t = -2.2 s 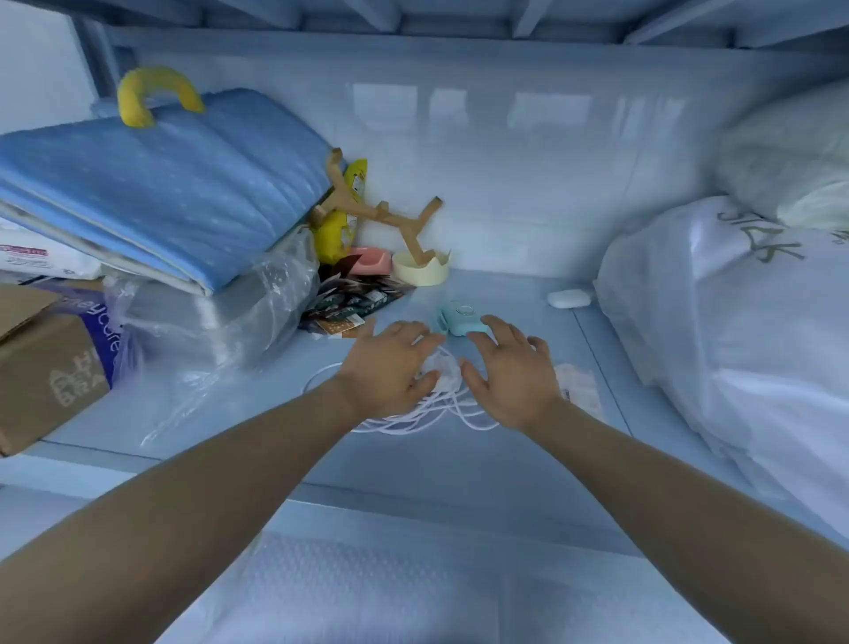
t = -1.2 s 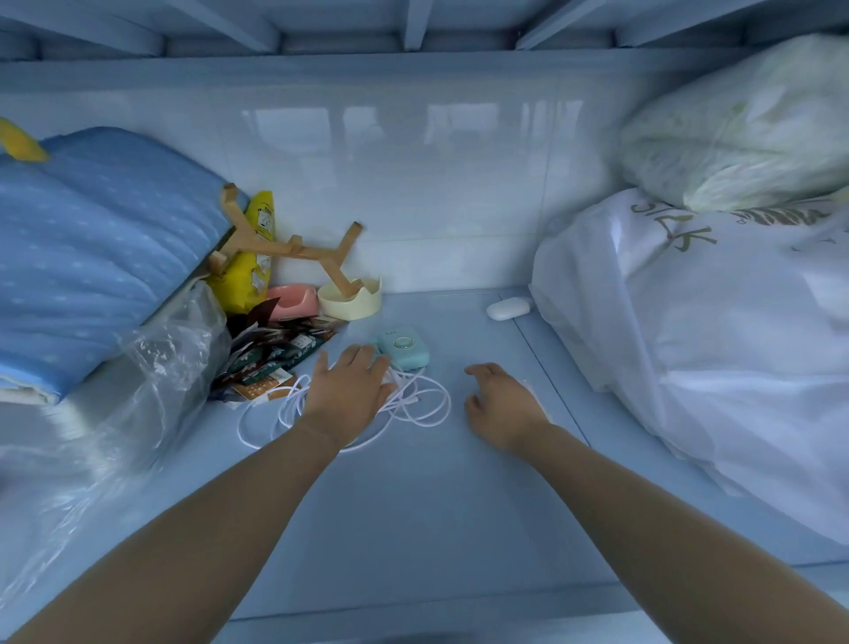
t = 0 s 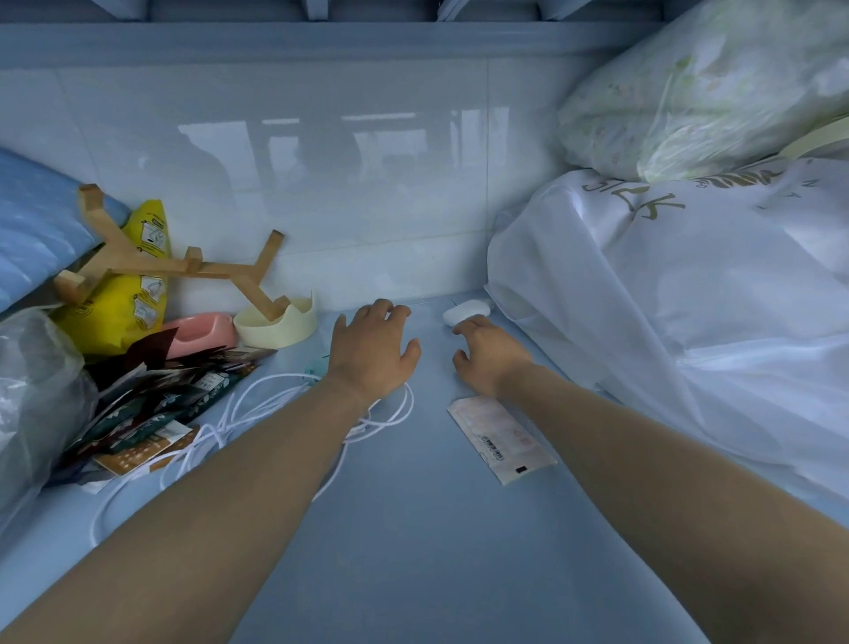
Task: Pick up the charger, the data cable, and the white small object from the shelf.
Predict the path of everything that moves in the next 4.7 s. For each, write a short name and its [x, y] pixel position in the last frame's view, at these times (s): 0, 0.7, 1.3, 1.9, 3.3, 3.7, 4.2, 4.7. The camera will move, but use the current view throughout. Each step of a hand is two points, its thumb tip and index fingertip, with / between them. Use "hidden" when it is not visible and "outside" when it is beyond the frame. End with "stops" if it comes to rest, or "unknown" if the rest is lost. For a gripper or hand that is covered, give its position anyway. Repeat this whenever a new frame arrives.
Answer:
white charger with coiled cable: [239, 432] [239, 432] [239, 432] [239, 432] [239, 432] [239, 432] [120, 493] [112, 501]
mint green power bank: [335, 372] [335, 372] [345, 367] [388, 404] [404, 416] stops
small white oval device: [466, 312] [466, 312] [455, 339] [472, 398] stops
left hand: [414, 336]/[403, 309] [401, 351]/[397, 342] [376, 383]/[388, 365] [425, 434]/[430, 409] [334, 473]/[322, 397] [311, 487]/[323, 409] [291, 483]/[324, 410] [300, 492]/[304, 405]
right hand: [459, 349]/[456, 325] [442, 335]/[447, 310] [458, 354]/[445, 344] [469, 434]/[459, 404] [354, 454]/[361, 398] [351, 473]/[355, 419] [383, 444]/[375, 419] [307, 477]/[315, 417]

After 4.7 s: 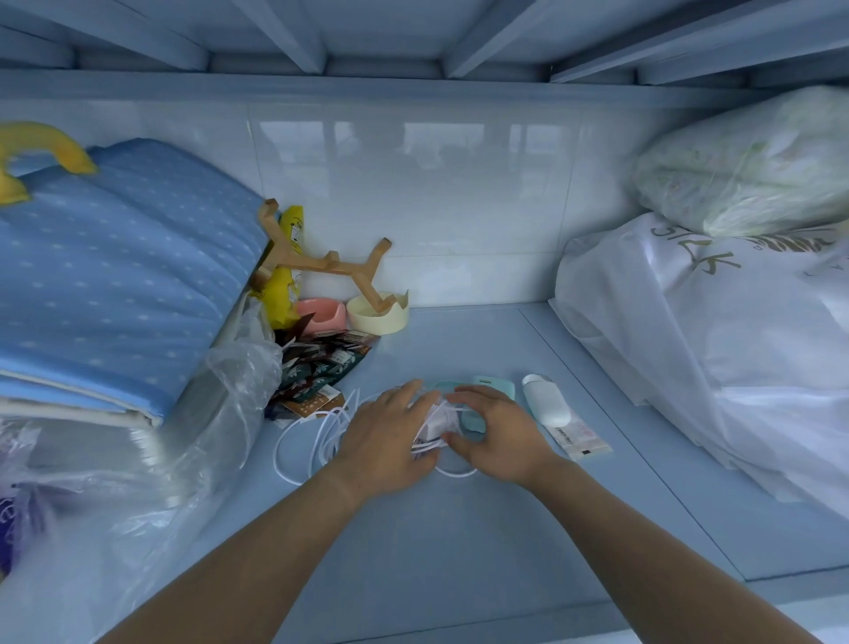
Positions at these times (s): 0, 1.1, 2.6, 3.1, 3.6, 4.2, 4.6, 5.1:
white charger with coiled cable: [348, 432] [364, 439] [373, 445] [373, 445] [373, 445] [359, 438] [368, 432] [374, 435]
mint green power bank: [488, 396] [488, 396] [488, 396] [488, 396] [488, 396] [488, 396] [508, 423] [507, 422]
small white oval device: [545, 400] [545, 400] [549, 396] [561, 407] stops
left hand: [437, 445]/[437, 387] [415, 471]/[446, 411] [513, 428]/[517, 391] [534, 432]/[530, 397] [520, 409]/[498, 377] [437, 458]/[460, 393] [434, 424]/[466, 383] [458, 443]/[459, 377]
right hand: [444, 435]/[446, 396] [462, 448]/[453, 404] [548, 418]/[545, 389] [556, 445]/[553, 405] [544, 433]/[539, 399] [482, 450]/[472, 412] [498, 459]/[501, 421] [504, 450]/[502, 420]

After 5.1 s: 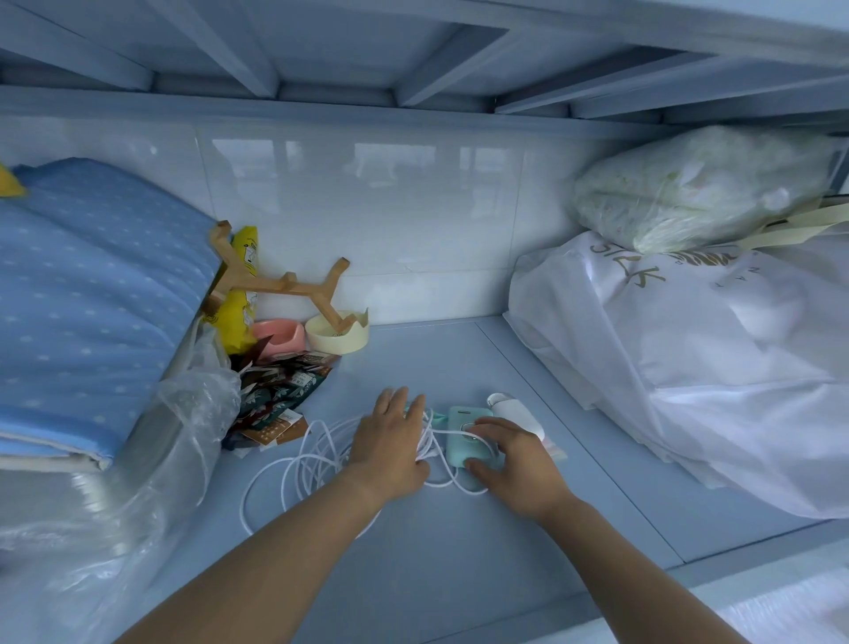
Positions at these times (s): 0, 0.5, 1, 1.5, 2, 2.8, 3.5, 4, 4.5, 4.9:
white charger with coiled cable: [338, 458] [342, 456] [389, 435] [395, 444] [393, 441] [395, 431] [388, 429] [375, 427] [382, 421] [377, 419]
mint green power bank: [468, 434] [468, 434] [478, 440] [486, 432] [481, 432] [481, 430] [477, 429] [467, 427] stops
flat white packet with barcode: [553, 449] [553, 449] [543, 452] [534, 455] [534, 451] [530, 438] hidden hidden hidden hidden
left hand: [422, 459]/[421, 393] [397, 440]/[427, 394] [445, 424]/[467, 379] [518, 446]/[464, 385] [492, 454]/[472, 376] [479, 450]/[484, 376] [478, 452]/[472, 375] [466, 449]/[468, 380] [468, 442]/[472, 375] [464, 448]/[474, 381]
right hand: [467, 462]/[463, 432] [468, 464]/[470, 426] [504, 440]/[508, 399] [530, 428]/[515, 416] [530, 458]/[515, 408] [522, 446]/[509, 401] [512, 438]/[504, 404] [513, 432]/[495, 405] [504, 437]/[517, 414] [500, 443]/[516, 421]

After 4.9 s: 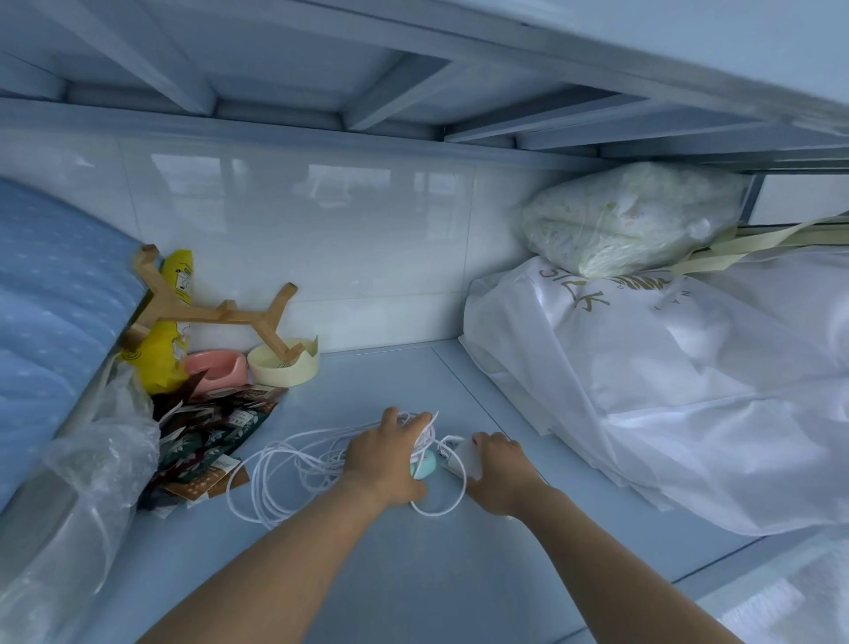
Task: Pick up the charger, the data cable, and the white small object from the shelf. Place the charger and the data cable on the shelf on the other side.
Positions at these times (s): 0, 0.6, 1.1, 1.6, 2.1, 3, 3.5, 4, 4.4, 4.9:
white charger with coiled cable: [325, 462] [325, 463] [329, 477] [474, 509] outside hidden hidden hidden hidden hidden
mint green power bank: [421, 462] [417, 476] [422, 499] [622, 599] hidden hidden hidden hidden hidden hidden
small white oval device: [463, 457] [477, 471] [485, 493] [722, 580] hidden hidden hidden hidden hidden hidden
left hand: [421, 487]/[429, 413] [413, 498]/[428, 427] [418, 527]/[440, 446] [606, 630]/[649, 518] unknown
right hand: [458, 478]/[474, 453] [464, 488]/[482, 473] [487, 521]/[501, 477] [722, 627]/[750, 552] unknown

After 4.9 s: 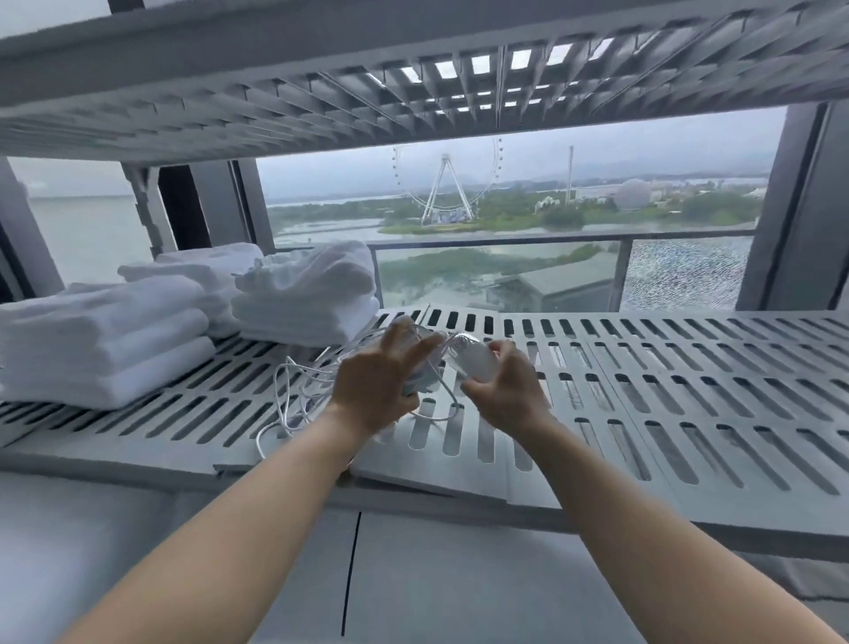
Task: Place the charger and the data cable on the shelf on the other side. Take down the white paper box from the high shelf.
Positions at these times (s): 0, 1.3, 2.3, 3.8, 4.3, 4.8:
small white oval device: [474, 357] [467, 369] [473, 377] stops
left hand: [407, 395]/[438, 339] [435, 370]/[411, 323] [326, 401]/[304, 363] outside outside outside
right hand: [462, 378]/[482, 349] [463, 363]/[471, 348] [343, 403]/[346, 369] outside outside outside

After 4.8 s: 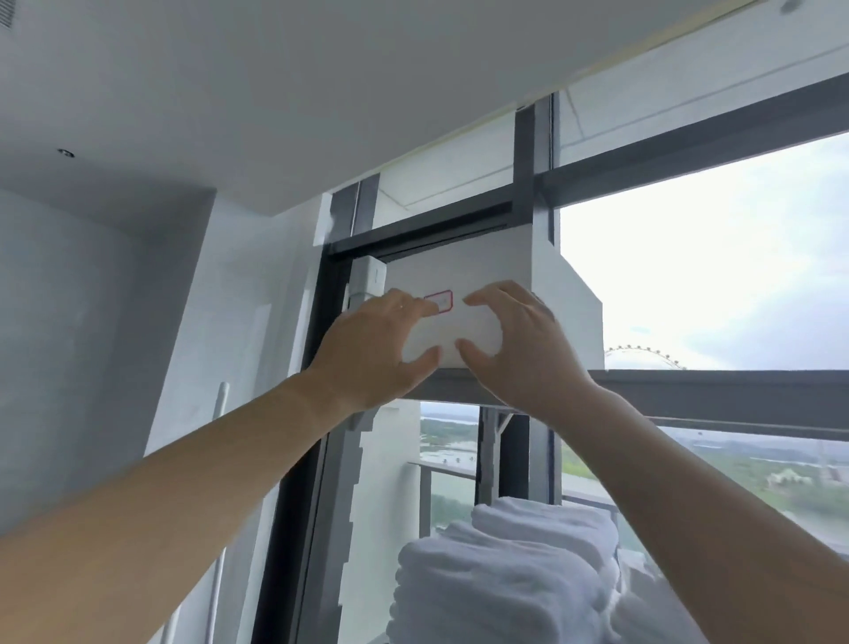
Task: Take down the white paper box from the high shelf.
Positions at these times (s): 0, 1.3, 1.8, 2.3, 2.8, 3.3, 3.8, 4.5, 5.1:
white paper box with red label: [488, 303] [475, 320] [468, 312] [471, 313] [442, 338] [364, 406] outside hidden hidden
left hand: [442, 344]/[441, 305] [474, 289]/[452, 242] [474, 291]/[445, 229] [449, 315]/[414, 260] [453, 359]/[427, 301] [303, 527]/[267, 420] unknown
right hand: [459, 339]/[460, 303] [475, 287]/[479, 252] [470, 277]/[480, 236] [480, 310]/[473, 250] [487, 334]/[469, 269] [392, 526]/[389, 398] unknown

